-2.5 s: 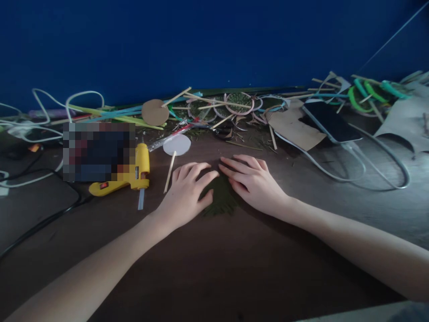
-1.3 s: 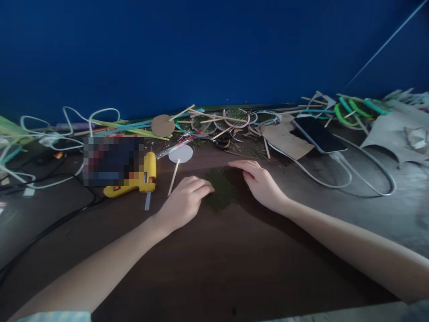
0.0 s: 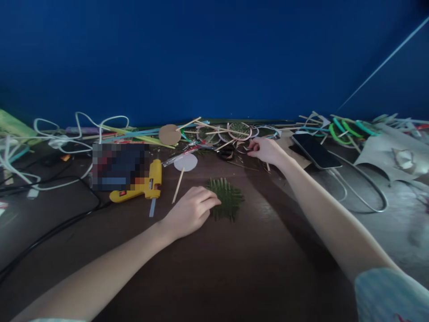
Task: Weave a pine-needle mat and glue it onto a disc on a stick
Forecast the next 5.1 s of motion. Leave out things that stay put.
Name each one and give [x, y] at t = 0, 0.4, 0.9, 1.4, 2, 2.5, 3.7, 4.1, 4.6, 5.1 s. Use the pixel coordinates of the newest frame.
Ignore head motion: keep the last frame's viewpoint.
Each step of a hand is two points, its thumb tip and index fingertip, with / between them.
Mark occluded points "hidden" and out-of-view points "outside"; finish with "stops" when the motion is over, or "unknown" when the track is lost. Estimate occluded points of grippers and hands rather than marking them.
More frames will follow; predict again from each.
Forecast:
red and clear pen-like tool: [182, 153] [182, 153] [189, 128] [192, 139] stops
right hand: [248, 155]/[248, 152] [225, 155]/[229, 141] [231, 134]/[227, 134] [251, 120]/[245, 116] [212, 152]/[210, 148] [213, 150]/[212, 151] [257, 139]/[246, 144] [257, 144]/[239, 143] [263, 143]/[253, 133] [255, 145]/[254, 143]

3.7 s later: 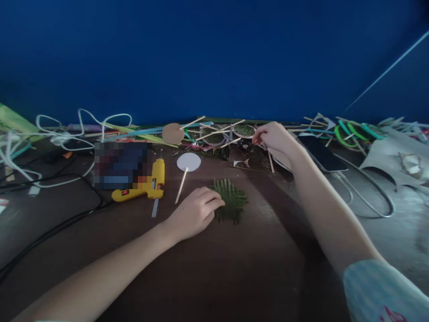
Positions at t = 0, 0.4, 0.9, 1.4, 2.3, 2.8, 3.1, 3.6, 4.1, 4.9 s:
red and clear pen-like tool: [198, 139] [198, 139] [198, 139] [198, 139] [205, 164] [191, 146] [184, 138] [175, 126] [195, 128] [186, 134]
left hand: [213, 206]/[224, 206] [213, 206]/[225, 206] [212, 206]/[225, 207] [212, 207]/[224, 207] [197, 189]/[196, 187] [170, 136]/[177, 137] [161, 121]/[166, 121] [165, 125]/[169, 124] [188, 130]/[193, 128] [193, 165]/[195, 166]
right hand: [262, 140]/[250, 144] [261, 144]/[243, 144] [268, 144]/[257, 134] [259, 145]/[258, 144] [247, 157]/[249, 154] [251, 151]/[253, 153] [255, 149]/[255, 150] [255, 152]/[254, 153] [242, 189]/[242, 182] [266, 147]/[264, 139]

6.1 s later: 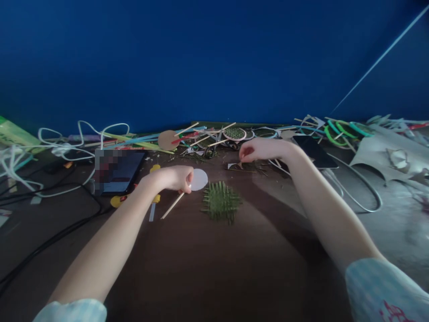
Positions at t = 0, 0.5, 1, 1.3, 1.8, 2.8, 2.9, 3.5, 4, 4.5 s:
woven green pine-needle mat: [221, 201] [223, 208] [223, 196] [219, 198] [215, 195] [249, 197] stops
white disc on a wooden stick: [196, 180] [195, 181] [206, 190] [215, 194] stops
yellow hot glue gun: [156, 197] [156, 197] [156, 197] [156, 197] [156, 197] [156, 197] [156, 197] [156, 197] [148, 189] [159, 196]
left hand: [188, 193]/[190, 184] [186, 192]/[181, 191] [197, 204]/[192, 203] [191, 196]/[190, 199] [186, 189]/[184, 193] [195, 195]/[190, 196] [196, 195]/[191, 197] [197, 189]/[192, 192] [134, 191]/[141, 180] [156, 207]/[155, 195]
right hand: [242, 161]/[241, 160] [220, 192]/[221, 187] [224, 183]/[227, 178] [217, 182]/[220, 179] [211, 178]/[212, 177] [244, 179]/[246, 179] [245, 177]/[247, 178] [238, 172]/[242, 171] [233, 167]/[237, 170] [226, 158]/[226, 162]

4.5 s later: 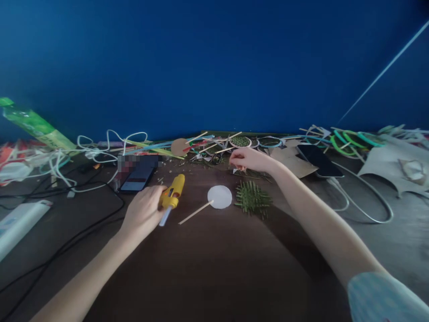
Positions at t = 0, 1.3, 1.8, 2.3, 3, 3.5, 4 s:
yellow hot glue gun: [172, 194] [186, 193] [188, 193] [189, 193] [190, 189] [195, 185] [198, 182]
left hand: [168, 204]/[168, 193] [181, 202]/[172, 216] [183, 202]/[175, 216] [184, 202]/[176, 216] [184, 199]/[177, 211] [187, 194]/[174, 208] [190, 192]/[174, 205]
right hand: [231, 163]/[231, 167] [226, 172]/[223, 173] stops

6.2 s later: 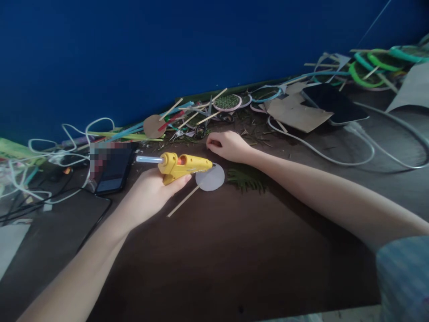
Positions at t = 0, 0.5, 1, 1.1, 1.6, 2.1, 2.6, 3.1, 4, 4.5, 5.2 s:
yellow hot glue gun: [180, 166] [183, 170] [183, 175] [183, 177] [182, 181] [175, 185] [173, 187] [165, 187] [163, 173] [167, 167] [173, 168]
left hand: [187, 178]/[171, 194] [188, 181]/[183, 188] [187, 187]/[184, 192] [186, 190]/[177, 203] [186, 191]/[188, 189] [179, 196]/[173, 208] [179, 197]/[179, 195] [171, 197]/[164, 211] [170, 185]/[161, 200] [175, 177]/[175, 187] [181, 180]/[177, 192]

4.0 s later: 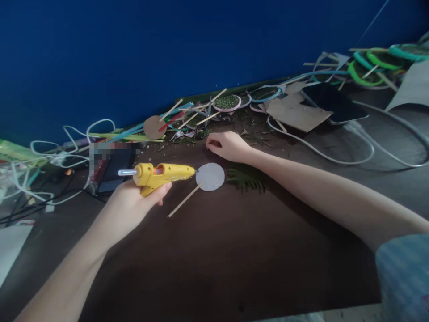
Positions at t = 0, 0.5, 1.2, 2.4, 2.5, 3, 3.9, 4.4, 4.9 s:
yellow hot glue gun: [160, 175] [164, 169] [170, 170] [178, 178] [178, 180] [174, 173] [149, 191] [143, 194] [140, 196]
left hand: [168, 187]/[159, 203] [172, 179]/[173, 189] [178, 181]/[175, 194] [186, 189]/[178, 200] [185, 190]/[179, 200] [179, 186]/[170, 203] [142, 203]/[144, 189] [137, 201]/[140, 191] [187, 201]/[182, 198]
right hand: [210, 146]/[207, 148] [209, 147]/[207, 149] [207, 147]/[205, 149] [208, 147]/[206, 149] [208, 147]/[206, 149] [208, 147]/[206, 149] [209, 144]/[207, 147] [215, 123]/[214, 129] [219, 124]/[217, 128]

